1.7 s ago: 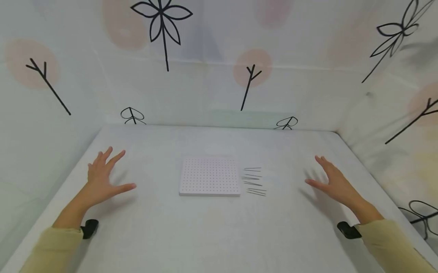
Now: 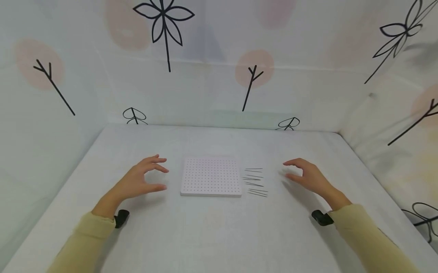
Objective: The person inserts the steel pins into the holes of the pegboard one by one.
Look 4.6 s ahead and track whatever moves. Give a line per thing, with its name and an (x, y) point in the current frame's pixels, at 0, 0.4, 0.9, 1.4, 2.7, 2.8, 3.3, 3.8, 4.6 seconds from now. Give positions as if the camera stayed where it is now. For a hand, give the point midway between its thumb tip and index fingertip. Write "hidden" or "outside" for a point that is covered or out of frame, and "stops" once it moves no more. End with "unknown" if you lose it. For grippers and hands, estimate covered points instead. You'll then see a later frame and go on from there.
thin steel pin: (254, 168) (254, 168) (254, 168) (254, 168) (254, 169) (253, 168) (253, 168) (253, 159) (246, 169)
left hand: (171, 182) (178, 186) (184, 190) (189, 192) stops
right hand: (293, 171) (287, 170) (278, 168) (272, 168) (260, 169) (258, 169) (258, 168) (259, 160) (253, 169)

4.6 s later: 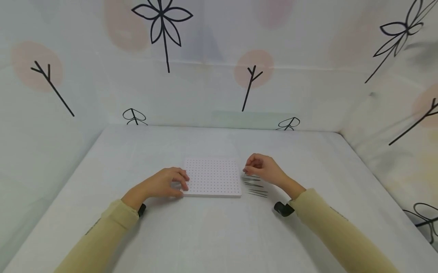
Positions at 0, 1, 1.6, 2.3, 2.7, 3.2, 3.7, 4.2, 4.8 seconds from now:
thin steel pin: (245, 169) (231, 177) (225, 178) stops
right hand: (252, 169) (239, 176) (233, 177) (233, 180) (232, 181) (238, 180) (246, 180) (253, 180) (259, 178)

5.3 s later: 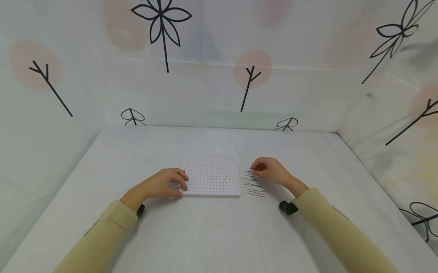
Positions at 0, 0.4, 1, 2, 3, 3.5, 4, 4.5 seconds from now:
thin steel pin: (251, 171) (251, 171) (251, 172) (249, 165) (243, 171) (239, 176) (233, 178) (229, 182)
right hand: (258, 173) (257, 172) (255, 173) (256, 167) (249, 172) (246, 175) (240, 177) (237, 180)

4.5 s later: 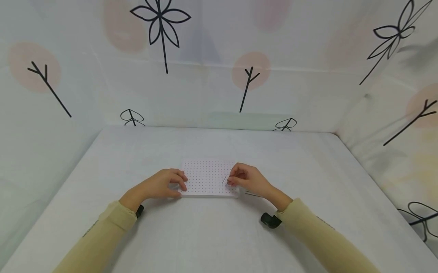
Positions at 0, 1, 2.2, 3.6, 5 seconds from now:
right hand: (236, 180) (234, 181) (239, 182) (257, 179) (256, 177)

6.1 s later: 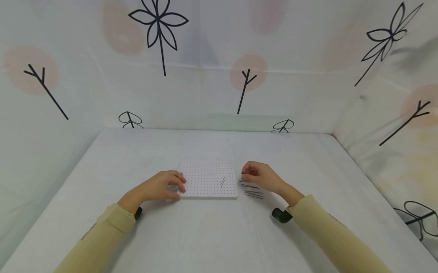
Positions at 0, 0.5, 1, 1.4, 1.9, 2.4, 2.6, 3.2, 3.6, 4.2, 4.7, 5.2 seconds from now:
thin steel pin: (242, 176) (237, 182) (230, 186) (226, 187) stops
right hand: (248, 177) (244, 182) (239, 186) (235, 187) (232, 186) (233, 185) (233, 185) (233, 185) (233, 185) (233, 185) (232, 187) (231, 189)

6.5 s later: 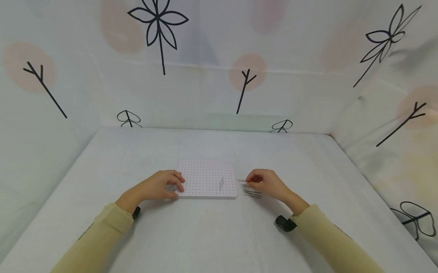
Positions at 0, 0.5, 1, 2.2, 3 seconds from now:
thin steel pin: (246, 180) (246, 180) (246, 180) (243, 175) (237, 178)
right hand: (253, 185) (254, 182) (251, 181) (249, 177) (244, 177)

